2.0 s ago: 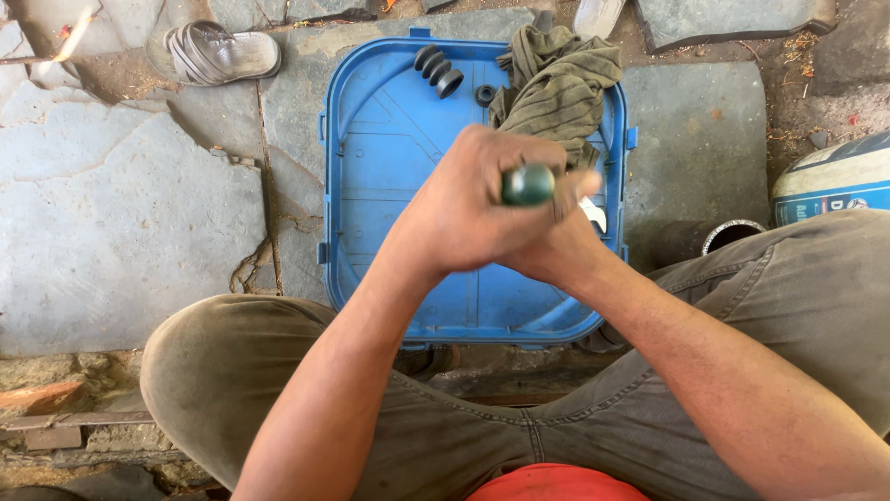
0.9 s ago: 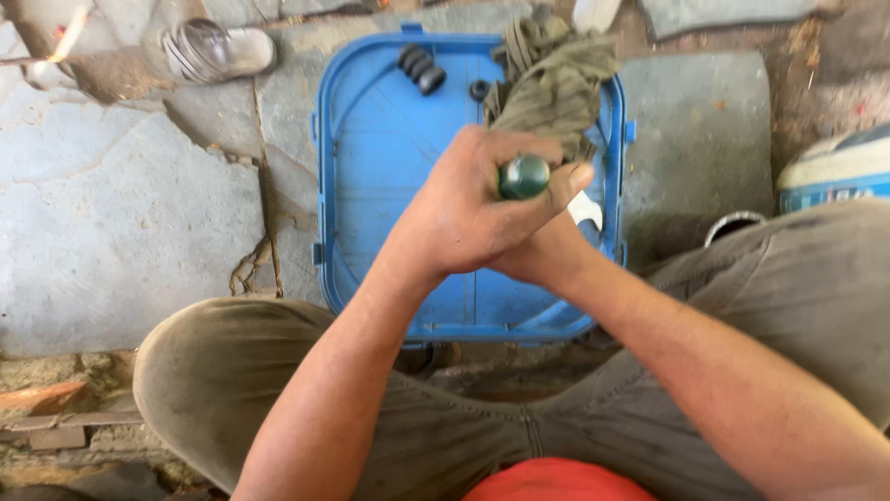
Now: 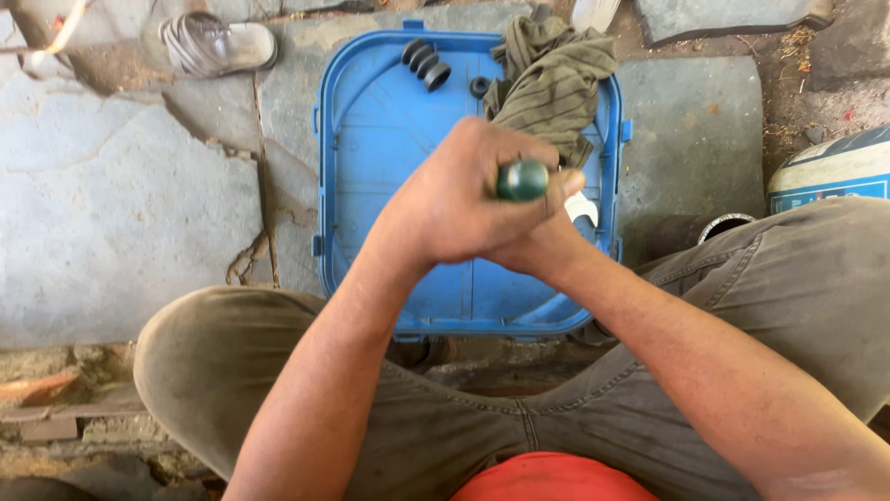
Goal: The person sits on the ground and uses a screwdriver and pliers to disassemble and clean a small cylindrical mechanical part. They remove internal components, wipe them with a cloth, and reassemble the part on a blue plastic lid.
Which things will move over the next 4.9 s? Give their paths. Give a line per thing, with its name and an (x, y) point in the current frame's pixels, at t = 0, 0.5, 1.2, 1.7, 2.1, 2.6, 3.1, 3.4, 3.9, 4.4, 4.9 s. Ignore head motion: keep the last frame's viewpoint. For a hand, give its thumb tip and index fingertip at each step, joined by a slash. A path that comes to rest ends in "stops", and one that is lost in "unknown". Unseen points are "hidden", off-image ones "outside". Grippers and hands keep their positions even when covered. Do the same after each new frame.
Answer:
green-handled screwdriver: (521, 180) (516, 178) (429, 180) (426, 179) (441, 168) (455, 136) (574, 68) (548, 141) (548, 217) (513, 225) (501, 220)
cylindrical metal part: hidden hidden (473, 182) (459, 190) (464, 194) (453, 182) (480, 183) (473, 181) (476, 186) (475, 180) (471, 179)
left hand: (563, 194)/(520, 209) (567, 187)/(504, 195) (454, 161)/(462, 133) (455, 166)/(466, 132) (461, 161)/(463, 119) (395, 122)/(435, 96) (499, 219)/(478, 125) (495, 206)/(481, 151) (500, 208)/(488, 158) (496, 198)/(480, 166) (489, 193)/(478, 162)
right hand: (451, 218)/(467, 205) (457, 213)/(470, 194) (460, 237)/(466, 141) (458, 221)/(444, 135) (433, 218)/(430, 157) (465, 132)/(463, 120) (626, 48)/(617, 23) (582, 123)/(586, 96) (571, 240)/(557, 197) (541, 281)/(521, 238) (530, 277)/(511, 227)

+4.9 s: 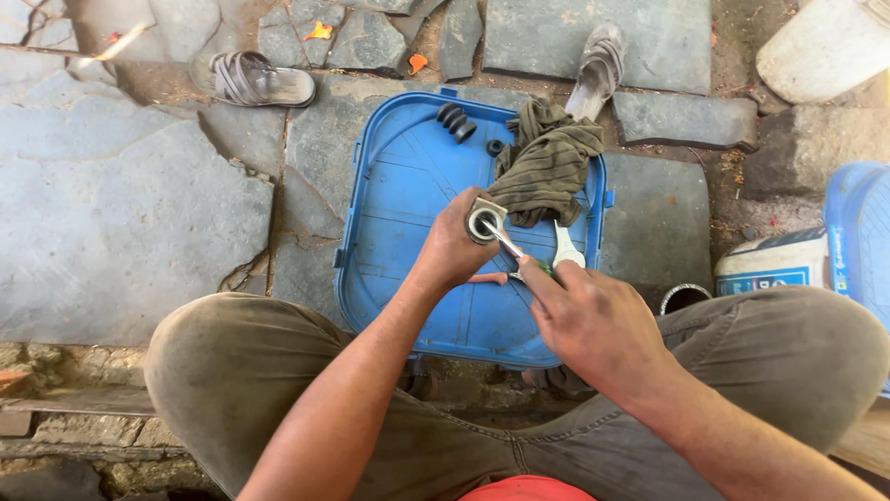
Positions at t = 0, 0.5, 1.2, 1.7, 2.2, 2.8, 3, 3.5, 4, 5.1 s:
green-handled screwdriver: (517, 255) (529, 256) (510, 234) (504, 239) (563, 209) (514, 211) (515, 221) (520, 231) (638, 224) (548, 266)
cylindrical metal part: (485, 223) (482, 221) (481, 222) (475, 227) (474, 228) (491, 242) (494, 246) (498, 251) (501, 251) (507, 256)
left hand: (499, 236)/(492, 209) (491, 235)/(490, 212) (489, 236)/(488, 212) (483, 237)/(483, 211) (483, 247)/(485, 206) (512, 264)/(510, 220) (503, 258)/(515, 205) (504, 258)/(516, 217) (500, 261)/(510, 222) (505, 268)/(506, 231)
right hand: (538, 304)/(526, 261) (545, 288)/(534, 267) (550, 266)/(529, 246) (537, 262)/(517, 245) (569, 239)/(561, 195) (516, 235)/(512, 210) (519, 244)/(514, 218) (535, 252)/(526, 226) (650, 247)/(653, 224) (591, 290)/(618, 297)

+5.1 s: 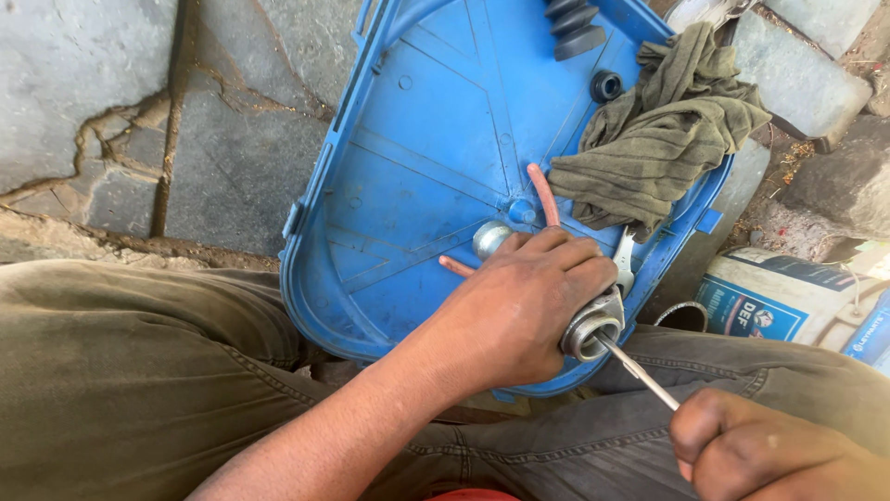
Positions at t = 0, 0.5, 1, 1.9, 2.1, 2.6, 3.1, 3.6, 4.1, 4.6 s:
green-handled screwdriver: (661, 394) (667, 388) (738, 392) (671, 389) (673, 390) (833, 365) (689, 317) (699, 284) (638, 326) (576, 343)
cylindrical metal part: (587, 324) (573, 311) (597, 293) (587, 272) (581, 267) (587, 300) (590, 309) (597, 303) (602, 295) (536, 323)
left hand: (575, 336)/(602, 287) (558, 322)/(597, 276) (594, 320)/(630, 275) (632, 314)/(612, 263) (626, 304)/(602, 256) (599, 346)/(617, 299) (599, 355)/(625, 310) (620, 356)/(630, 298) (576, 318)/(580, 261) (496, 280)/(505, 279)
right hand: outside outside (741, 446)/(802, 412) (667, 428)/(683, 364) (666, 430)/(685, 366) (809, 399)/(850, 332) (692, 353)/(694, 302) (676, 322)/(677, 275) (659, 290)/(605, 275) (565, 358)/(545, 301)

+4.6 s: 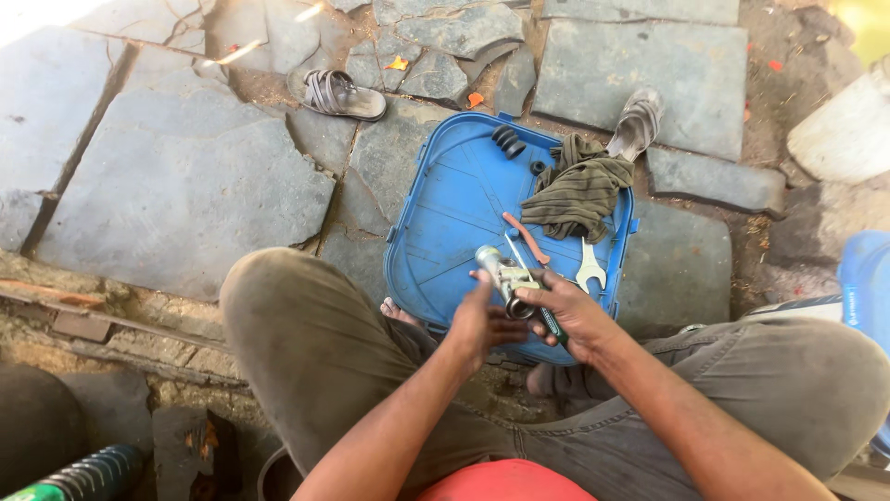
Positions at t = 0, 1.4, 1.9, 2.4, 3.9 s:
green-handled screwdriver: (537, 292) (490, 266) (494, 250) (483, 249) (531, 333)
cylindrical metal part: (508, 283) (469, 200) (473, 210) (469, 197) (478, 208)
left hand: (486, 275)/(500, 289) (453, 175)/(477, 191) (453, 181)/(479, 204) (447, 166)/(477, 190) (456, 178)/(484, 189)
right hand: (523, 290)/(516, 278) (487, 276)/(505, 264) (502, 275)/(511, 246) (483, 288)/(496, 255) (532, 356)/(540, 330)

